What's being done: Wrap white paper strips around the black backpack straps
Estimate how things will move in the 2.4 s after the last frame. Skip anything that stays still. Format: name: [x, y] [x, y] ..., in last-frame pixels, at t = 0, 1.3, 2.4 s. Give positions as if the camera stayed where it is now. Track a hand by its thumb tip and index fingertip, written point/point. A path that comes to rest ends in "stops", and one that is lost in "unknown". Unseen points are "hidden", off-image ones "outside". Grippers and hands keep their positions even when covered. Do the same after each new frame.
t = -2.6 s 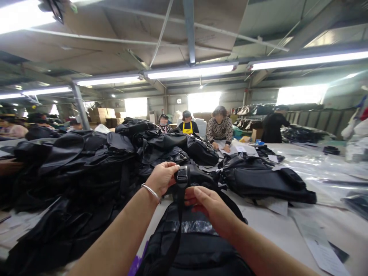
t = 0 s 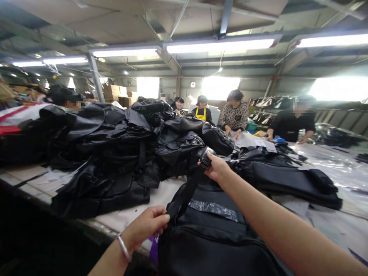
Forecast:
black backpack: [213, 238] [209, 224] [221, 237]
left hand: [171, 217]/[165, 223] [190, 178]/[192, 180] [174, 175]/[174, 178]
right hand: [207, 154]/[204, 155] [198, 150]/[195, 155] [188, 197]/[184, 195]

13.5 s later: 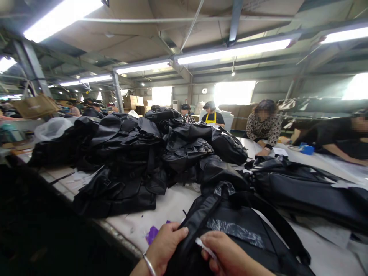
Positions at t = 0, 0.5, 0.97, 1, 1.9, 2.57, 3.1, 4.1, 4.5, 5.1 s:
black backpack: [236, 255] [241, 255] [240, 262] [240, 262] [241, 259] [238, 259] [235, 257] [241, 261] [244, 261] [242, 264]
white serrated paper strip: [202, 245] [199, 240] [194, 231] [194, 231] [191, 230] [192, 229] [191, 228] [192, 224] stops
left hand: [191, 229]/[190, 234] [187, 232]/[187, 237] [190, 234]/[193, 238] [190, 234]/[194, 237] [191, 231]/[195, 234] [188, 229]/[190, 241] [188, 234]/[191, 238] [195, 216]/[192, 231] [197, 233]/[198, 234] [193, 222]/[193, 229]
right hand: [202, 238]/[201, 249] [200, 240]/[199, 237] [194, 228]/[196, 238] [193, 228]/[193, 234] [189, 222]/[188, 224] [186, 214]/[182, 217] [194, 207]/[192, 211] [200, 229]/[202, 238] stops

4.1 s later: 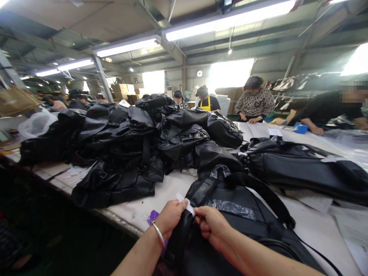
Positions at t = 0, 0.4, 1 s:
left hand: [190, 199]/[188, 213] [192, 215]/[193, 215] [188, 205]/[189, 211]

